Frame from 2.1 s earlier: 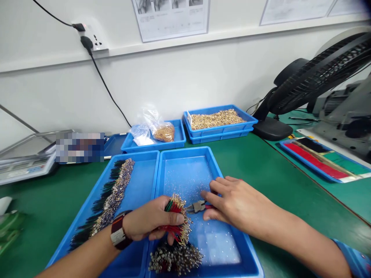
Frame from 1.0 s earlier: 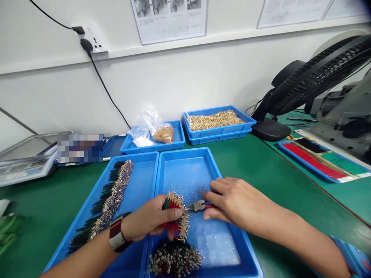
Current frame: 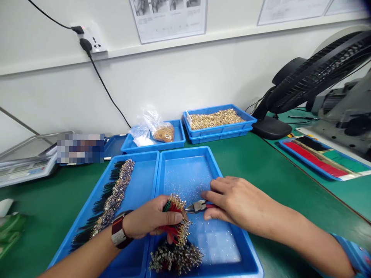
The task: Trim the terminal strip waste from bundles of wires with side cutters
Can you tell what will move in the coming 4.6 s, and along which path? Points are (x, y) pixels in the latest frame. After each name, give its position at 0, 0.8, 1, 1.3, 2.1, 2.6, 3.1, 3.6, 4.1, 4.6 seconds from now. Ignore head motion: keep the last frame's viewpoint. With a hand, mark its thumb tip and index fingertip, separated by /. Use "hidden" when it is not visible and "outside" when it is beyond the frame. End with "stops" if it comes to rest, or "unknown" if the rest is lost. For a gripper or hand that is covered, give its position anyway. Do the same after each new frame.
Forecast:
bundle of red, green and black wires with brass terminals: (176, 219) (177, 219) (177, 219) (177, 217) (179, 218) (179, 212) (178, 217) (180, 210) (180, 206) (180, 205)
side cutters with red and blue handles: (200, 205) (200, 211) (200, 208) (200, 199) (201, 204) (202, 202) (201, 201) (201, 197) stops
left hand: (187, 217)/(182, 223) (188, 218)/(183, 221) (188, 218)/(184, 224) (184, 217)/(184, 215) (185, 220)/(184, 218) (186, 206)/(182, 218) (190, 215)/(182, 218) (185, 200)/(180, 216) (185, 197)/(182, 213) (183, 195)/(179, 214)
right hand: (202, 217)/(210, 205) (203, 223)/(212, 213) (203, 220)/(212, 210) (203, 209)/(211, 200) (203, 215)/(210, 204) (204, 214)/(214, 205) (204, 211)/(212, 200) (204, 206)/(214, 199) stops

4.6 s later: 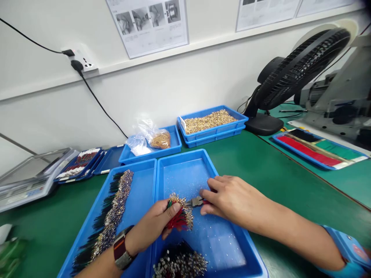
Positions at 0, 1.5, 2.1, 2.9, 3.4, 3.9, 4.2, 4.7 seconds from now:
bundle of red, green and black wires with brass terminals: (180, 212) (180, 213) (178, 225) (178, 224) (180, 226) (177, 217) (177, 220) (178, 216)
side cutters with red and blue handles: (198, 202) (197, 209) (197, 212) (198, 209) (198, 213) (199, 207) stops
left hand: (181, 202)/(180, 221) (183, 202)/(180, 221) (185, 215)/(180, 233) (185, 213)/(180, 229) (188, 217)/(181, 228) (183, 208)/(177, 220) (184, 213)/(177, 221) (183, 207)/(179, 219)
right hand: (201, 212)/(209, 202) (201, 217)/(210, 210) (200, 221)/(206, 208) (200, 217)/(209, 207) (201, 221)/(209, 211) (202, 216)/(212, 209) stops

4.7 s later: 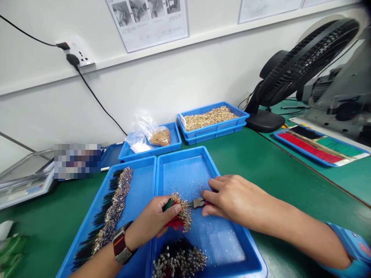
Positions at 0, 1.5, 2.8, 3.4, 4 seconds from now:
bundle of red, green and black wires with brass terminals: (178, 213) (177, 217) (178, 221) (176, 215) (176, 218)
side cutters with red and blue handles: (199, 202) (198, 205) (198, 211) (201, 202) (201, 205)
left hand: (184, 204)/(179, 216) (184, 208)/(178, 218) (186, 212)/(180, 221) (180, 208)/(178, 216) (182, 213)/(180, 219)
right hand: (203, 211)/(212, 204) (201, 214)/(209, 204) (202, 222)/(210, 210) (205, 212)/(213, 203) (203, 216)/(212, 206)

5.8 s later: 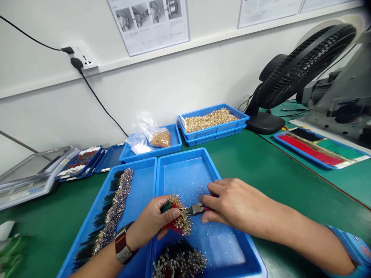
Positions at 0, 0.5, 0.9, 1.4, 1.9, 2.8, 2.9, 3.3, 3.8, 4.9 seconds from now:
bundle of red, green and black wires with brass terminals: (177, 215) (176, 222) (176, 226) (174, 223) (174, 224) (170, 226) (167, 226) (171, 222) (152, 225) (181, 227)
side cutters with red and blue handles: (198, 208) (198, 210) (197, 215) (200, 208) (199, 213) (200, 210) (199, 203) (201, 203) (211, 203) (207, 208)
left hand: (182, 208)/(181, 212) (179, 215)/(180, 219) (180, 220)/(179, 224) (175, 220)/(179, 219) (174, 221)/(179, 220) (166, 216)/(172, 222) (163, 216)/(169, 222) (167, 203)/(173, 214) (154, 201)/(163, 218) (188, 216)/(190, 221)
right hand: (201, 218)/(210, 209) (201, 221)/(208, 208) (201, 228)/(205, 213) (203, 219)/(213, 210) (201, 225)/(210, 214) (204, 220)/(210, 210) (205, 211)/(208, 205) (211, 212)/(199, 197) (221, 217)/(212, 204) (214, 224)/(222, 210)

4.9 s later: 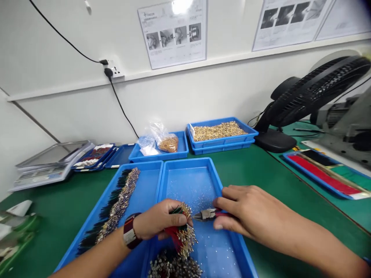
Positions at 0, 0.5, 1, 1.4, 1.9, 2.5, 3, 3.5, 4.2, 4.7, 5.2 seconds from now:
bundle of red, green and black wires with brass terminals: (181, 229) (182, 219) (183, 221) (183, 217) (183, 221) (183, 224) (184, 219) (184, 223) (182, 221) (182, 224) (181, 227)
side cutters with red and blue handles: (209, 214) (204, 206) (202, 207) (205, 210) (204, 208) (203, 212) (205, 205) (204, 207) (205, 206) (204, 209) (206, 210)
left hand: (190, 219)/(190, 225) (190, 207)/(186, 216) (190, 205)/(189, 216) (189, 205)/(186, 218) (189, 210)/(185, 217) (189, 213)/(184, 221) (190, 209)/(188, 216) (190, 210)/(187, 220) (186, 208)/(184, 214) (186, 212)/(185, 217) (187, 217)/(184, 219)
right hand: (214, 229)/(223, 219) (207, 214)/(214, 204) (205, 218)/(215, 208) (207, 220)/(217, 212) (206, 219)/(217, 209) (206, 222)/(214, 212) (207, 216)/(218, 208) (207, 217)/(216, 208) (208, 217)/(216, 208) (206, 220)/(215, 211) (208, 221)/(216, 211)

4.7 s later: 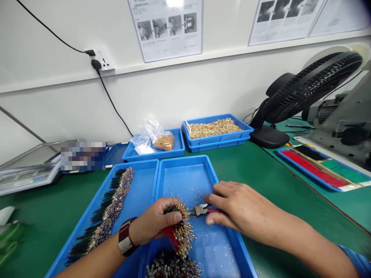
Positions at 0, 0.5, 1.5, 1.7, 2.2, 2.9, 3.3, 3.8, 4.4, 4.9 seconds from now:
bundle of red, green and black wires with brass terminals: (179, 227) (178, 230) (181, 225) (181, 228) (182, 224) (182, 227) (180, 230) (180, 236) (181, 229) (176, 236)
left hand: (183, 215)/(182, 219) (185, 220)/(181, 221) (189, 214)/(184, 219) (189, 214)/(184, 220) (188, 208)/(186, 218) (187, 212)/(184, 219) (184, 215)/(181, 220) (185, 224)/(182, 227) (186, 216)/(187, 220) (179, 221)/(186, 226)
right hand: (204, 222)/(213, 211) (206, 223)/(214, 211) (205, 218)/(214, 206) (205, 219)/(213, 206) (206, 222)/(217, 212) (206, 224)/(216, 214) (206, 222)/(215, 211) (206, 227)/(212, 216) (208, 230)/(219, 220) (210, 225)/(218, 213)

